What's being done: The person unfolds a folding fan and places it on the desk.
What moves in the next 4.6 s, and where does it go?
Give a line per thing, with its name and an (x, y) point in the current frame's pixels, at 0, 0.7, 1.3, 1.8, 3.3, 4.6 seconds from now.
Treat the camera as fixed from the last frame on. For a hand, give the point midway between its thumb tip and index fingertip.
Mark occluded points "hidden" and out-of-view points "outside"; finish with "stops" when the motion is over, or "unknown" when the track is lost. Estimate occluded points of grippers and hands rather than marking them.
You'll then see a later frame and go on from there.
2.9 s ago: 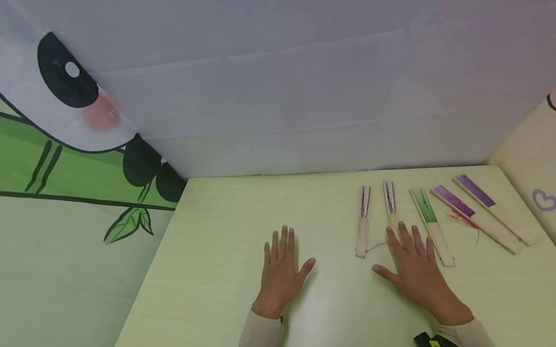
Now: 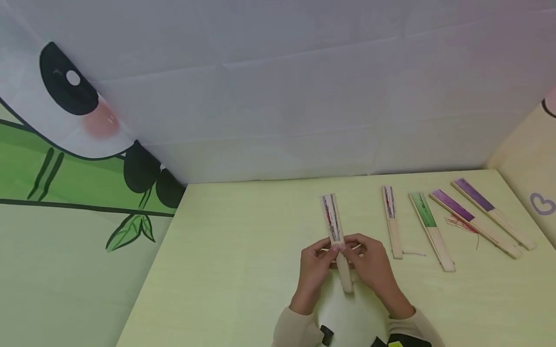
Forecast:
white folding fan with red blossoms: (337, 241) (334, 233) (332, 226) (328, 222) (303, 219) (255, 216)
left hand: (331, 241) (320, 239) (309, 239) (301, 239) (266, 240) (217, 231)
right hand: (331, 242) (340, 237) (347, 233) (349, 233) (327, 239) (271, 224)

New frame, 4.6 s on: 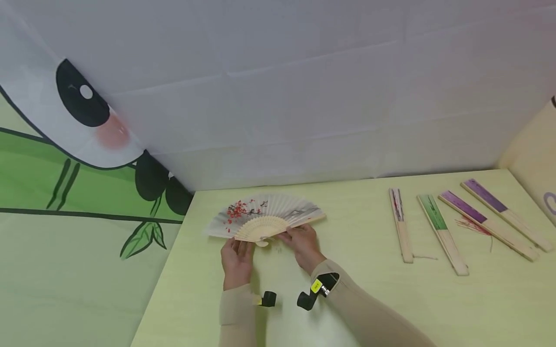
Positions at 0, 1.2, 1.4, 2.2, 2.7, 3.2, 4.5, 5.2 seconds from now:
white folding fan with red blossoms: (400, 225) (400, 225) (400, 225) (400, 225) (400, 225) (404, 225) (359, 250) (355, 248)
left hand: (228, 235) (238, 244) (253, 242) (298, 237) (313, 237) (333, 238) (347, 244) (341, 245)
right hand: (280, 225) (317, 228) (331, 225) (368, 217) (386, 215) (392, 221) (349, 244) (348, 244)

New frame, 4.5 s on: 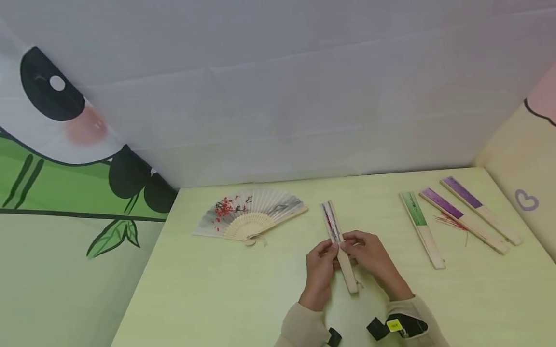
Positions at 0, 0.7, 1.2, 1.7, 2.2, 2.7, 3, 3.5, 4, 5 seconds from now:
white folding fan with red blossoms: (340, 247) (336, 245) (335, 236) (335, 229) (337, 223) (340, 220) (341, 219) (342, 218) (344, 215) (339, 213)
left hand: (331, 240) (325, 241) (317, 240) (309, 239) (305, 240) (303, 242) (303, 241) (304, 239) (305, 236) (309, 238)
right hand: (333, 241) (332, 241) (339, 237) (351, 233) (359, 231) (365, 232) (368, 232) (366, 232) (369, 222) (399, 219)

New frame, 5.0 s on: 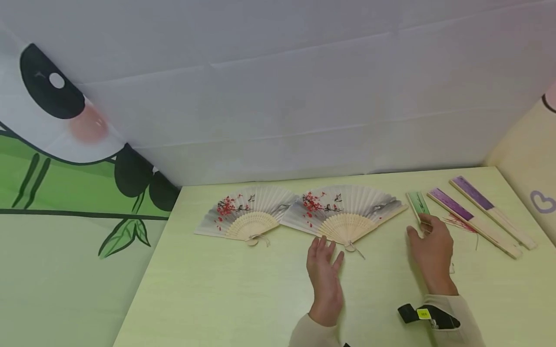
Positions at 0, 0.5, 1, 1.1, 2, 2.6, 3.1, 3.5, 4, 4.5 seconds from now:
green folding fan: (427, 224) (430, 230) (429, 230) (429, 231) (424, 237) (399, 240) (383, 247) (379, 250) (376, 250) (373, 246)
left hand: (313, 239) (331, 237) (349, 242) (350, 243) (367, 247) (375, 246) (372, 245) (369, 247) (364, 248) (359, 248)
right hand: (405, 221) (422, 224) (424, 231) (423, 231) (419, 236) (392, 239) (377, 245) (374, 243) stops

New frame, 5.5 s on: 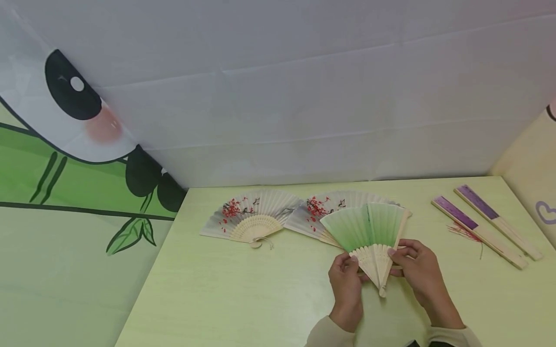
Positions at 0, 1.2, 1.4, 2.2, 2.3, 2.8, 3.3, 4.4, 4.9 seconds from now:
green folding fan: (371, 243) (362, 238) (360, 237) (344, 234) (342, 234) (329, 240) (317, 246) (293, 259) (286, 259)
left hand: (349, 253) (330, 252) (326, 253) (307, 255) (304, 256) (286, 262) (269, 269) (239, 285) (232, 287)
right hand: (383, 246) (384, 247) (382, 247) (369, 250) (367, 251) (353, 251) (343, 258) (321, 271) (316, 278)

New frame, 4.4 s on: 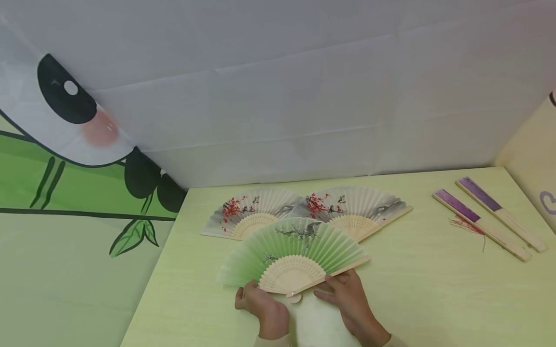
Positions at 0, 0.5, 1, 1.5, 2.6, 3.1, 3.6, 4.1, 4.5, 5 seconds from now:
purple folding fan with red tassel: (480, 223) (480, 223) (480, 223) (480, 223) (480, 223) (480, 223) (480, 223) (480, 223) (479, 225) (470, 233)
left hand: (240, 284) (233, 285) (235, 277) (262, 261) (324, 249) (347, 249) (366, 248) (381, 249) (386, 248) (399, 246)
right hand: (322, 268) (316, 275) (337, 271) (369, 256) (423, 232) (445, 226) (461, 222) (474, 220) (473, 224) (462, 230)

